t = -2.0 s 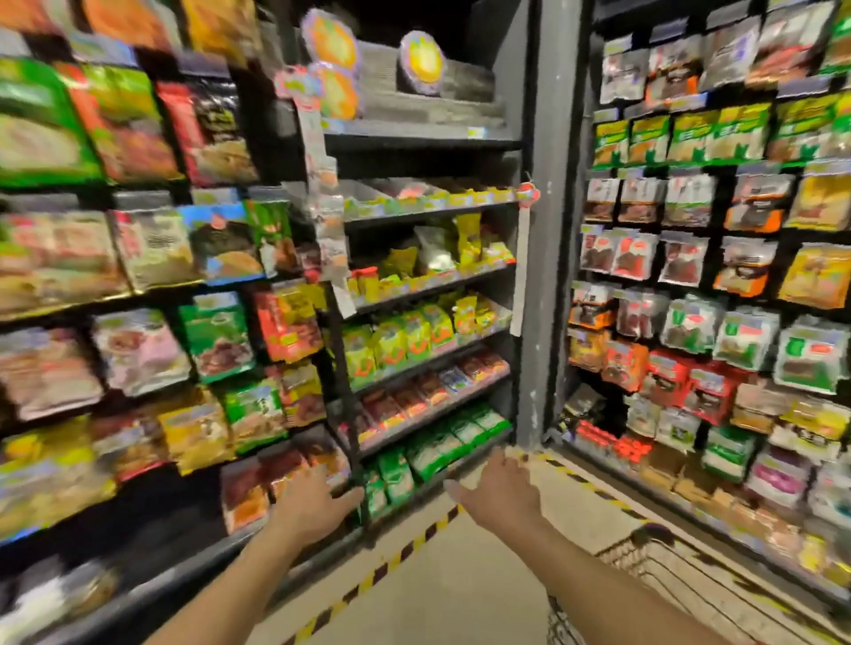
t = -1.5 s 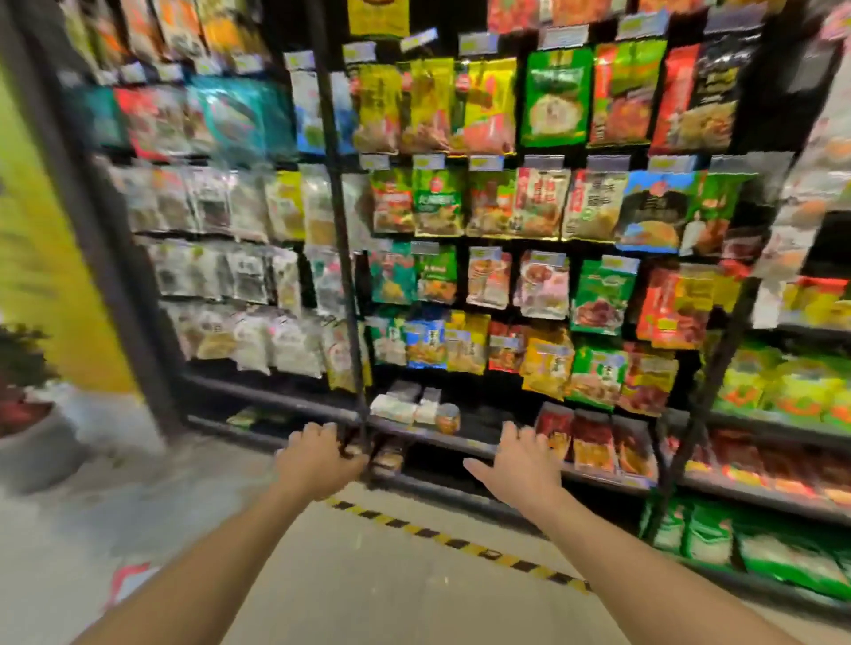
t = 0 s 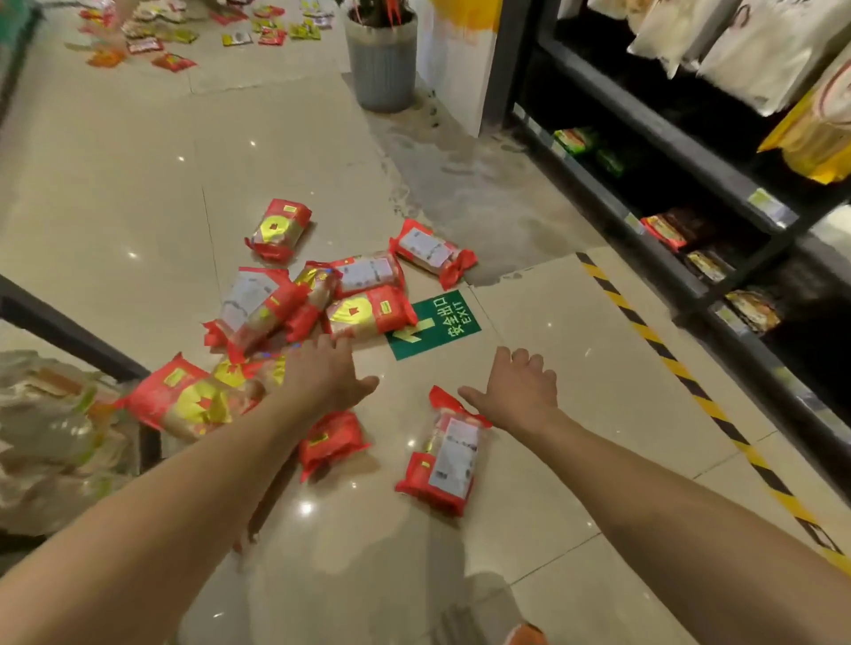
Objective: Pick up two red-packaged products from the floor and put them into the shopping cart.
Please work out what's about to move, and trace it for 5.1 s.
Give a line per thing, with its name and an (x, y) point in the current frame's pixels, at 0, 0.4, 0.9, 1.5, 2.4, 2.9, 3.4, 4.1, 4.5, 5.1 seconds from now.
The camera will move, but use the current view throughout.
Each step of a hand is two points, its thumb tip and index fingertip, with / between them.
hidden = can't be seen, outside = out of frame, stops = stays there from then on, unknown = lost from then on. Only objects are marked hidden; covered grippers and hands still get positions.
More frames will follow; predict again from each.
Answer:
red pack of paper cups: (445, 455) (445, 455) (443, 457) (405, 421) (389, 411) (486, 333) hidden hidden hidden hidden
red pack of paper cups: (270, 371) (270, 371) (270, 371) (297, 367) (302, 375) (359, 328) outside outside hidden hidden
left hand: (378, 372)/(343, 336) (378, 411)/(357, 391) (378, 418)/(357, 395) (323, 391)/(288, 392) (317, 392)/(303, 384) (370, 328)/(349, 309) unknown
right hand: (460, 384)/(504, 354) (438, 433)/(486, 424) (439, 451)/(467, 455) (395, 416)/(424, 411) (386, 407)/(409, 400) (483, 331)/(517, 322) unknown

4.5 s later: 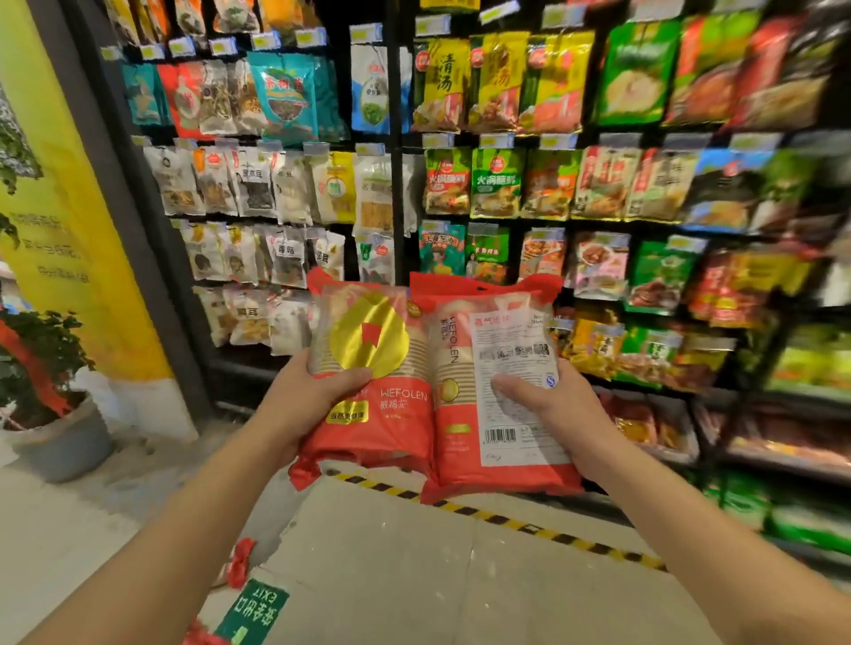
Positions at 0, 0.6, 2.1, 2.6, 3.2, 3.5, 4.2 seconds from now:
red pack of paper cups: (495, 388) outside hidden hidden hidden hidden hidden
red pack of paper cups: (368, 379) outside outside outside outside outside hidden
left hand: (373, 373)/(354, 357) outside outside outside outside outside outside
right hand: (490, 379)/(507, 356) outside unknown

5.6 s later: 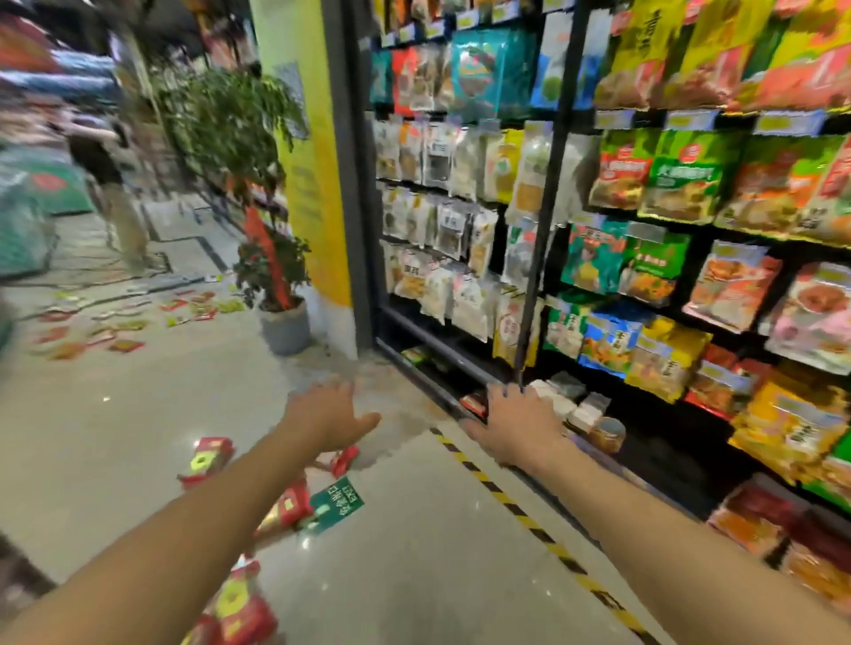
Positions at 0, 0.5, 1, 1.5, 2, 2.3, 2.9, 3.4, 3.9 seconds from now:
left hand: (380, 408)/(351, 374) (172, 446)/(140, 429) (82, 447)/(48, 438) (115, 411)/(78, 409) (122, 424)/(95, 425) (156, 464)/(135, 463) (201, 542)/(180, 524) (190, 550)/(177, 525) (187, 538)/(184, 517)
right hand: (460, 417)/(491, 386) (234, 439)/(273, 403) (156, 424)/(192, 392) (162, 390)/(183, 369) (167, 403)/(186, 388) (186, 445)/(204, 432) (222, 512)/(233, 490) (226, 516)/(237, 498) (224, 518)/(235, 499)

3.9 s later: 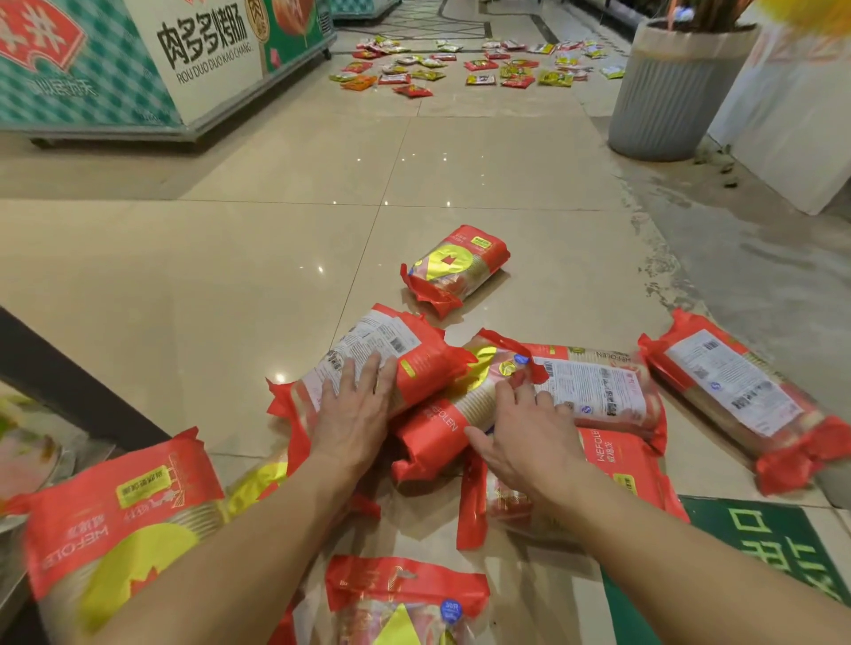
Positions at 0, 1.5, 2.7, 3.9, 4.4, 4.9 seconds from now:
red pack of paper cups: (370, 372) (324, 404) hidden hidden hidden hidden
left hand: (374, 400)/(385, 349) (309, 379)/(310, 376) unknown
right hand: (467, 419)/(505, 382) (438, 383)/(485, 370) unknown

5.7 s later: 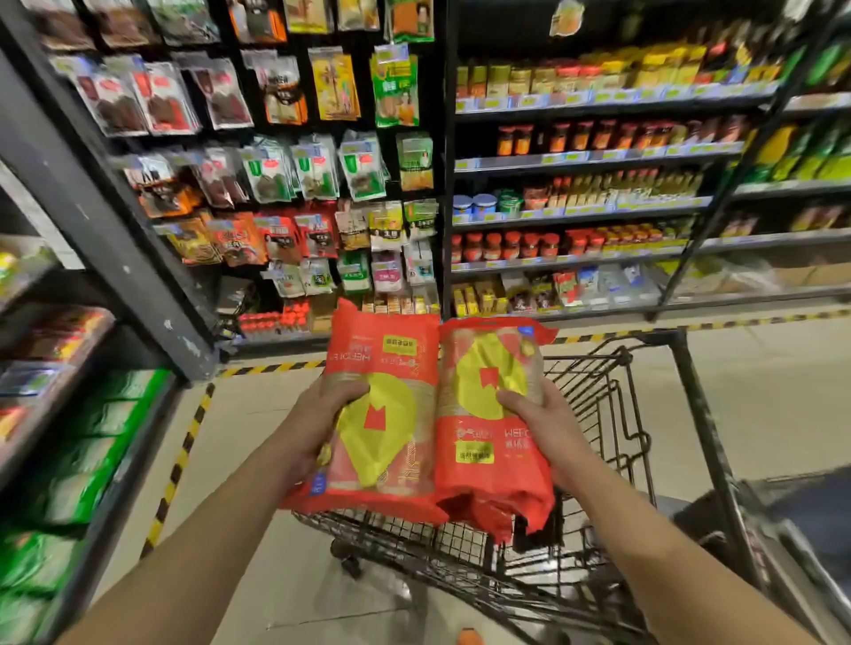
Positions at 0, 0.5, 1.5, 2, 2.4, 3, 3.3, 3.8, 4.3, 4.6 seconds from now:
red pack of paper cups: (375, 412) (426, 388) (444, 410) (437, 412) (437, 412) (437, 412) hidden hidden hidden hidden
red pack of paper cups: (493, 415) (509, 414) (512, 437) (508, 440) (508, 440) hidden hidden hidden hidden hidden
left hand: (375, 390)/(369, 381) (426, 375)/(412, 376) (446, 395)/(408, 386) (430, 377)/(389, 374) (343, 374)/(297, 361) outside unknown
right hand: (493, 398)/(505, 381) (515, 386)/(524, 377) (510, 405)/(529, 406) (510, 383)/(547, 378) (425, 357)/(455, 332) outside unknown

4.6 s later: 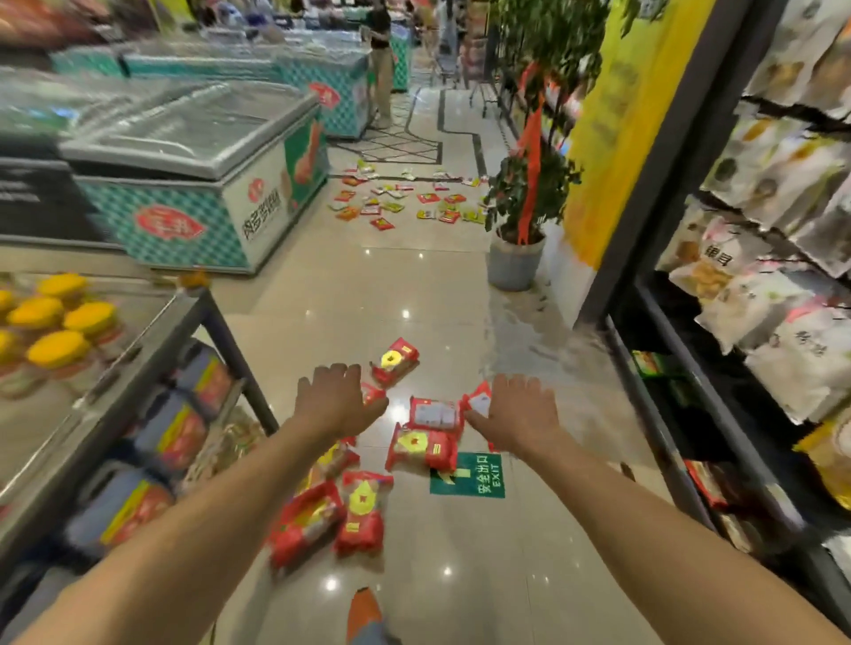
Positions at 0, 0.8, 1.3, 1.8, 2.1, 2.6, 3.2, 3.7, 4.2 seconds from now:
red pack of paper cups: (363, 511) (363, 511) (363, 511) (363, 511) (363, 511) (363, 511) (361, 510) (361, 512) (380, 494)
left hand: (390, 395)/(357, 364) (363, 372)/(340, 361) (372, 436)/(354, 429) (379, 457)/(363, 446) (374, 462)/(357, 462) (368, 466)/(348, 464) (363, 477)/(338, 473) (368, 491)/(345, 483) (385, 480)/(360, 483)
right hand: (464, 407)/(498, 380) (402, 373)/(418, 352) (410, 427)/(421, 410) (399, 462)/(409, 442) (406, 464)/(416, 443) (410, 459)/(416, 439) (401, 433)/(416, 419) (406, 445)/(422, 431) (412, 440)/(426, 433)

